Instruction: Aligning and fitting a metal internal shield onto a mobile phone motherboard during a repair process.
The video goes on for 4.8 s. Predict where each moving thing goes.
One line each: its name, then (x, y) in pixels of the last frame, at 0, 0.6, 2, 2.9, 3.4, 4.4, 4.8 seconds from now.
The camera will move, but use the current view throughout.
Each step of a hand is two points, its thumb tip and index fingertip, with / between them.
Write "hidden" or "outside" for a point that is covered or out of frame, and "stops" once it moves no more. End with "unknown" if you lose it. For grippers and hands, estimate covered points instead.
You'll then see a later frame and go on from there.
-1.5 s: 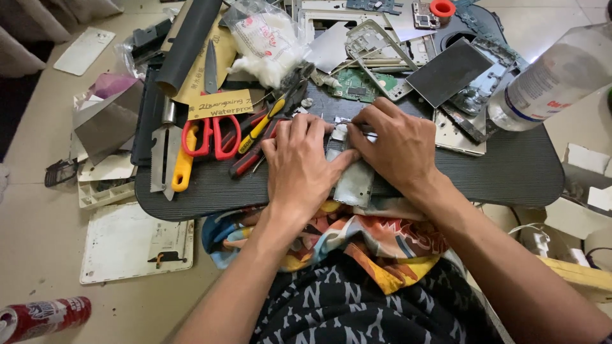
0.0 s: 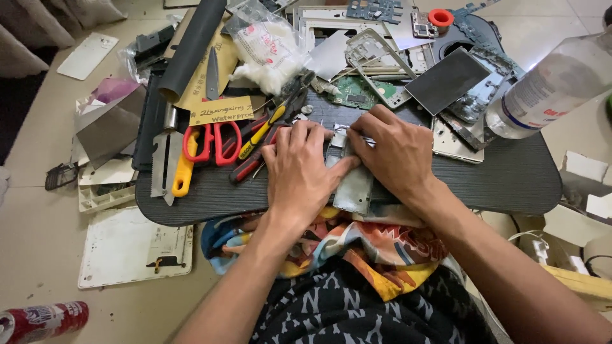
phone motherboard with silver metal plate: (353, 172) (352, 172) (352, 171) (353, 170) (354, 168) (340, 179) (335, 177)
metal tweezers: (367, 140) (366, 140) (367, 139) (367, 138) (396, 112) (385, 110) (379, 105)
left hand: (355, 154)/(330, 141) (354, 155)/(329, 140) (353, 158)/(328, 139) (353, 155)/(330, 136) (361, 148)/(332, 134) (297, 128)/(306, 118) (295, 116)/(300, 115)
right hand: (350, 129)/(359, 132) (349, 130)/(359, 133) (350, 129)/(359, 129) (348, 129)/(357, 128) (380, 103)/(388, 102) (385, 115)/(383, 97) (371, 155)/(362, 134)

